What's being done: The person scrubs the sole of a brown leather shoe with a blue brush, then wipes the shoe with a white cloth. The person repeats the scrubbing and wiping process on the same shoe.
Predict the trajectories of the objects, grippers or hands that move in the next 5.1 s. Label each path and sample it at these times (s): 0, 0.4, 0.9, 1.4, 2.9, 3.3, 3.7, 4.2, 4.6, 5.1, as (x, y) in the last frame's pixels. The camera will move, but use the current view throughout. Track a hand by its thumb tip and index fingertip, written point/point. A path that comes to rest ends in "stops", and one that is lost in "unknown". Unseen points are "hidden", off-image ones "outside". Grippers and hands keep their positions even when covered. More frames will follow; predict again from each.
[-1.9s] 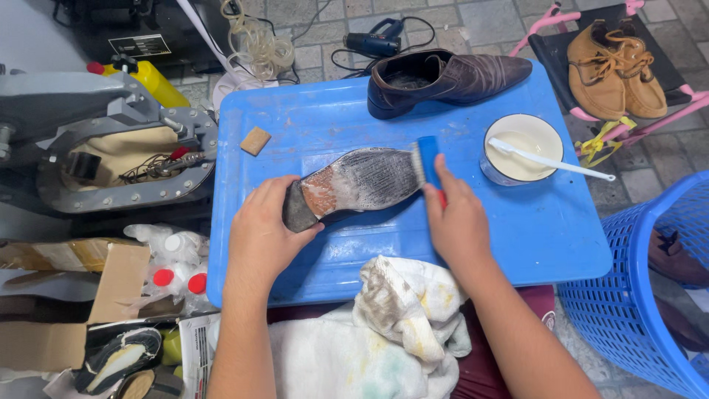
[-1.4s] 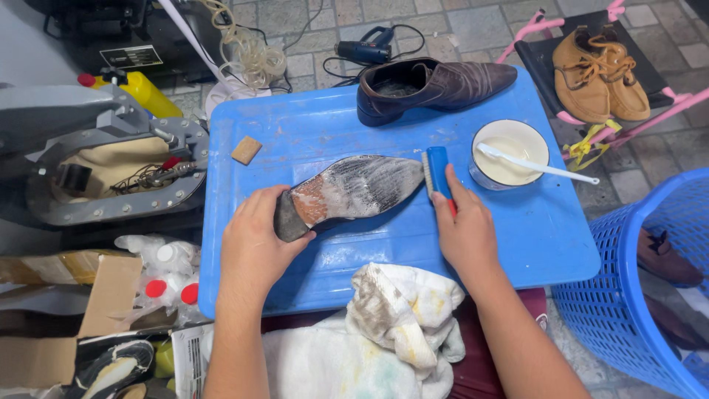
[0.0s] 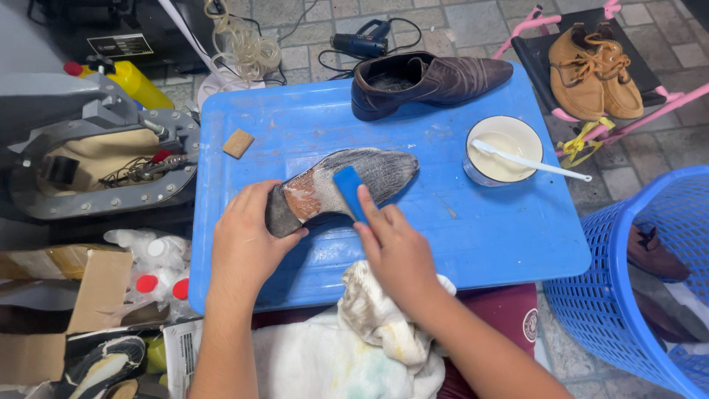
blue scrub brush: (352, 195) (362, 191) (365, 193) (378, 188) (375, 173) (300, 204) (293, 195) (291, 195) (284, 182) (285, 185)
left hand: (303, 232)/(276, 184) (302, 232)/(275, 182) (302, 234)/(275, 183) (302, 234)/(275, 184) (302, 236)/(276, 187) (299, 237)/(266, 183) (294, 237)/(261, 191) stops
right hand: (361, 231)/(365, 190) (370, 225)/(375, 185) (373, 226)/(376, 189) (384, 217)/(388, 180) (374, 201)/(378, 165) (312, 241)/(309, 199) (299, 235)/(297, 191) (303, 233)/(299, 190) (295, 220)/(289, 177) (298, 224)/(292, 182)

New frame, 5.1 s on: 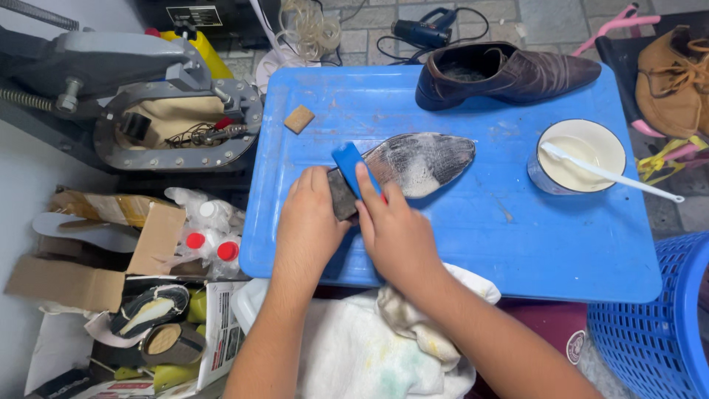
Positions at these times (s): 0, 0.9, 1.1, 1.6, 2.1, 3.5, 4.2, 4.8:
blue scrub brush: (352, 171) (355, 170) (375, 204) (372, 198) (378, 196) (372, 177) (425, 152) (373, 191)
right hand: (359, 211)/(360, 169) (363, 208)/(362, 166) (379, 240)/(380, 198) (380, 226)/(378, 189) (388, 219)/(387, 187) (386, 194)/(390, 165) (430, 170)/(439, 142) (383, 217)/(387, 187)

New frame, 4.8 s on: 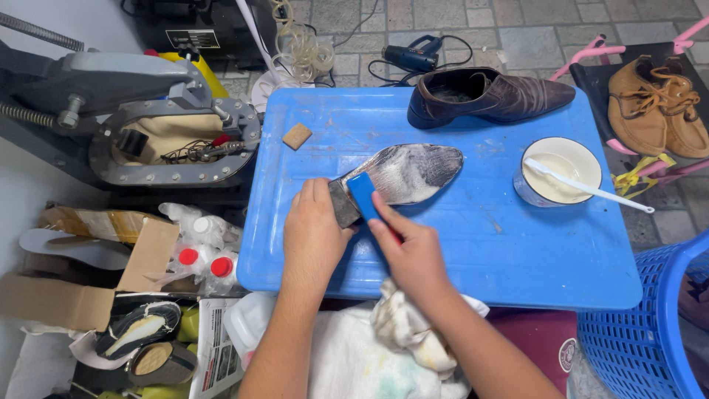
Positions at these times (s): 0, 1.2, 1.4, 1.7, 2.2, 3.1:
blue scrub brush: (364, 199) (364, 208) (370, 211) (358, 194) (412, 173) (387, 183)
right hand: (375, 224)/(378, 196) (377, 231)/(375, 202) (385, 234)/(383, 208) (369, 219)/(368, 189) (416, 196)/(420, 171) (394, 210)/(397, 176)

